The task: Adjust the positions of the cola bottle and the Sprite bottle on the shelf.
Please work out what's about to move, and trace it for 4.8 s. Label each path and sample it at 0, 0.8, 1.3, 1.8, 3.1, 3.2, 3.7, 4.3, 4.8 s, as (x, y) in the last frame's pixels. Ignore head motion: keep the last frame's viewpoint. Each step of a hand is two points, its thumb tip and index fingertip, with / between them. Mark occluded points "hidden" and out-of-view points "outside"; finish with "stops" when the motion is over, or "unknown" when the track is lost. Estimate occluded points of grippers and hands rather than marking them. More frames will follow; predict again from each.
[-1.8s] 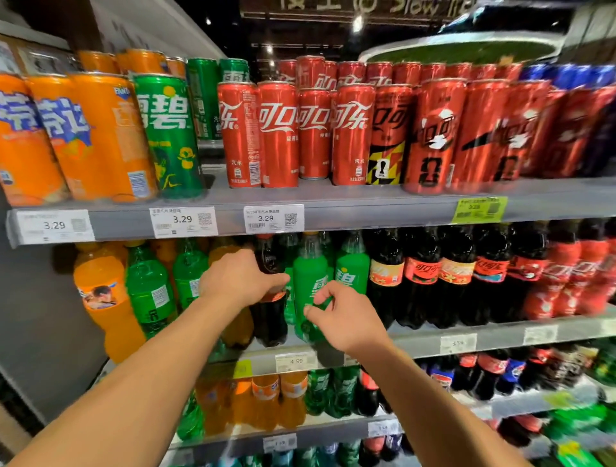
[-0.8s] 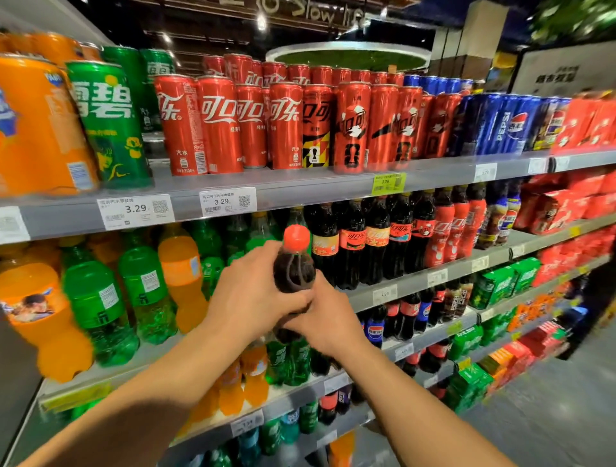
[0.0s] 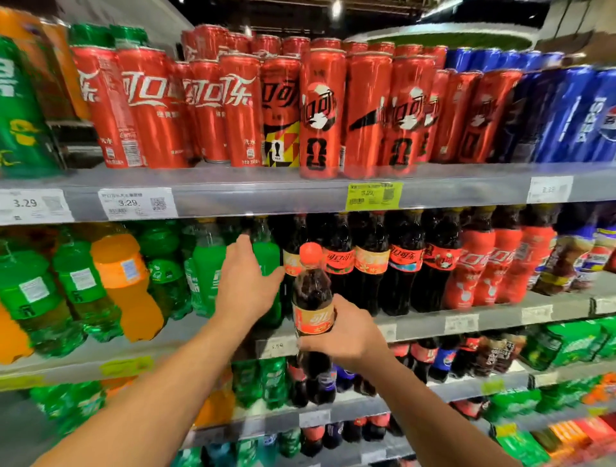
red-capped cola bottle with cream label: (314, 313) (301, 295) (266, 286) (257, 275) (254, 266) stops
Sprite bottle with full green wrap: (266, 268) (252, 279) (143, 298) (166, 283) (174, 279) stops
left hand: (283, 268)/(252, 244) (270, 285)/(233, 237) (160, 292)/(107, 247) (181, 284)/(147, 240) (188, 273)/(174, 248) (223, 277)/(220, 268) (328, 269)/(324, 262) (357, 242)/(327, 240) (371, 250)/(338, 240)
right hand: (297, 343)/(314, 315) (285, 328)/(296, 299) (245, 310)/(259, 286) (238, 290)/(253, 276) (253, 297)/(273, 307) (268, 298)/(284, 309) (377, 286)/(386, 295) (410, 252)/(431, 252) (383, 252)/(390, 234)

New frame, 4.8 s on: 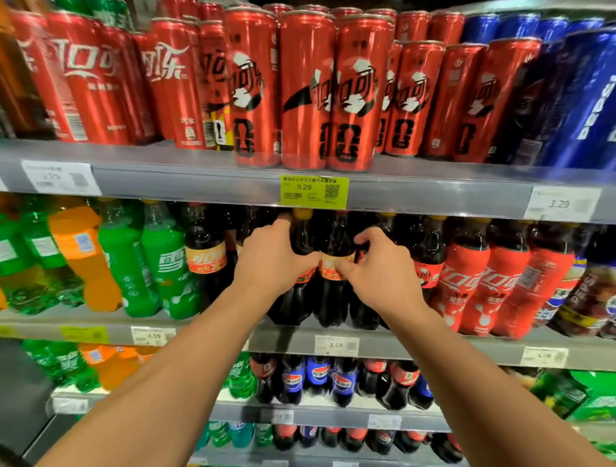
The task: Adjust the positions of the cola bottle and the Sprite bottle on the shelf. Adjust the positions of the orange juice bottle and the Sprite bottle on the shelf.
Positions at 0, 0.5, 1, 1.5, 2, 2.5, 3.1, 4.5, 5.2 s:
yellow-capped cola bottle with red label: (298, 268) (273, 264) (242, 274) (227, 276) (295, 282) (334, 270) (333, 266) (261, 267) (261, 267)
red-capped cola bottle with cream label: (334, 269) (331, 267) (285, 263) (278, 262) hidden hidden (276, 261) stops
left hand: (322, 253)/(291, 237) (296, 266)/(273, 237) (262, 274)/(239, 241) (244, 271)/(226, 239) (318, 273)/(304, 234) (357, 253)/(339, 234) (340, 244)/(321, 241) outside/(8, 284) (15, 237)/(23, 229)
right hand: (338, 257)/(355, 238) (312, 253)/(349, 251) (259, 255)/(292, 244) (246, 246)/(287, 253) (339, 275)/(321, 271) (336, 275)/(342, 251) (342, 257)/(349, 250) (34, 276)/(39, 284) (40, 221)/(48, 252)

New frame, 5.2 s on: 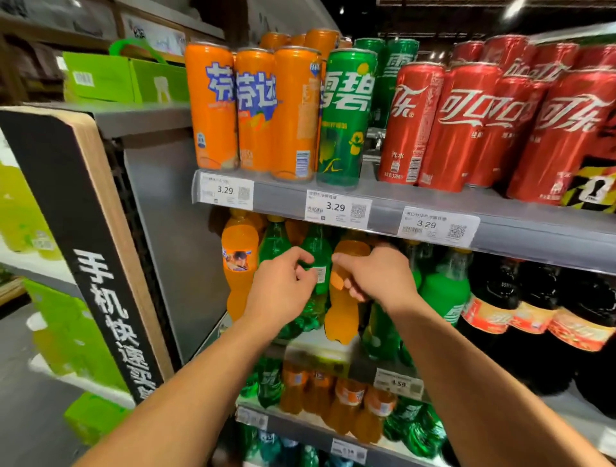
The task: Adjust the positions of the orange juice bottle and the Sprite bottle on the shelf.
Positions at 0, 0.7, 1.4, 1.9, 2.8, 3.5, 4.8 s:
orange soda bottle with orange label: (346, 287) (346, 291) (297, 282) (234, 304) (244, 299) (272, 288) (286, 260)
clear green Sprite bottle with barcode label: (274, 246) (274, 246) (274, 246) (274, 246) (281, 283) (352, 301) (346, 284)
left hand: (311, 266)/(313, 259) (284, 255)/(282, 244) (281, 334)/(290, 265) (247, 325)/(229, 283) (260, 315)/(241, 278) (294, 297)/(275, 271) (300, 267)/(276, 241)
right hand: (339, 255)/(348, 287) (319, 287)/(354, 264) (251, 291)/(294, 263) (269, 269)/(281, 250) (263, 277)/(295, 248) (335, 298)/(371, 265) (336, 266)/(368, 263)

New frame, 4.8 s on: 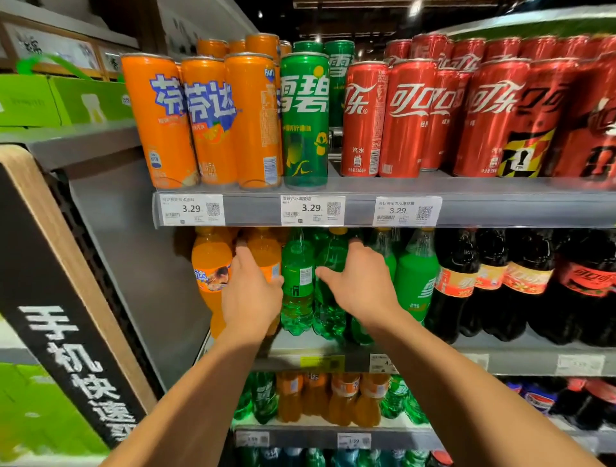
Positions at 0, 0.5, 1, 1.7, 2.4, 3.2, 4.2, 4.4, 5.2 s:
orange soda bottle with orange label: (264, 270) (261, 273) (261, 271) (262, 278) (252, 280) (255, 277) (259, 279) (252, 299) (252, 299)
left hand: (281, 274)/(251, 253) (275, 269)/(245, 257) (273, 267)/(247, 255) (271, 253)/(246, 243) (231, 307)/(203, 284) (241, 305)/(236, 287) (262, 324)/(262, 305) (240, 373)/(239, 336) (269, 457)/(271, 425)
right hand: (317, 266)/(346, 257) (320, 263)/(343, 250) (316, 262)/(340, 246) (317, 262)/(341, 243) (284, 308)/(294, 290) (238, 314)/(253, 318) (263, 331)/(267, 299) (277, 370)/(278, 334) outside/(330, 454)

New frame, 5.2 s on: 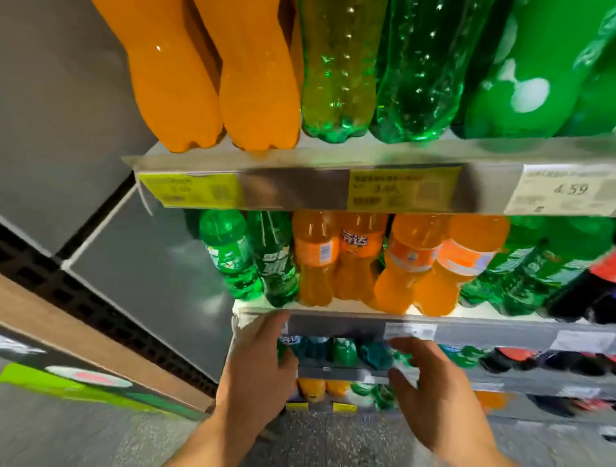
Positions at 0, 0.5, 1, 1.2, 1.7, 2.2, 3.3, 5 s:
orange soda bottle with white-edged label: (460, 262) (460, 262) (460, 262) (460, 262) (466, 261) (466, 265) (487, 325) (261, 253)
left hand: (287, 348)/(290, 308) (314, 398)/(303, 350) (407, 316)/(373, 290) (417, 303)/(377, 281) (403, 286)/(376, 271) (372, 313)/(358, 322) (277, 241)/(246, 227) unknown
right hand: (388, 379)/(381, 348) (454, 399)/(441, 365) (461, 331)/(465, 306) (453, 314)/(464, 290) (437, 298)/(457, 280) (424, 291)/(444, 288) (435, 330)/(451, 347) (254, 278)/(273, 279)

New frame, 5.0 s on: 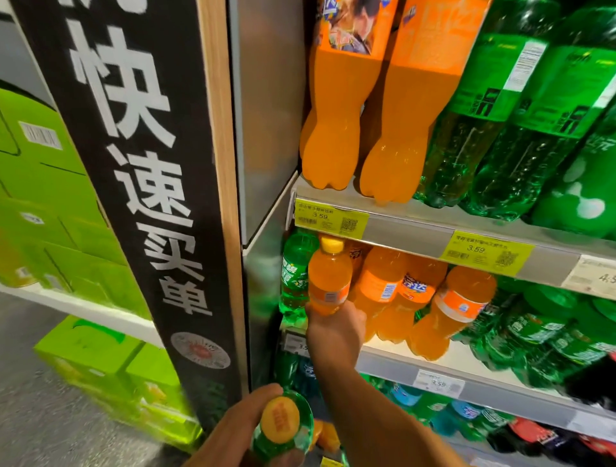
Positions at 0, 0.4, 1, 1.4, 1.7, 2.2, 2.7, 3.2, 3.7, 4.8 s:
green Sprite bottle with white lettering: hidden hidden (308, 427) (399, 403) (466, 388) (493, 333) (476, 322) (472, 318) (466, 328) (466, 328)
right hand: (315, 302)/(328, 307) (322, 291)/(330, 303) (341, 399)/(322, 372) (427, 455)/(427, 390) (510, 442)/(499, 374) (534, 374)/(543, 339) (516, 346)/(516, 328) (514, 331)/(521, 328) (503, 331)/(521, 349) (495, 284)/(529, 336)

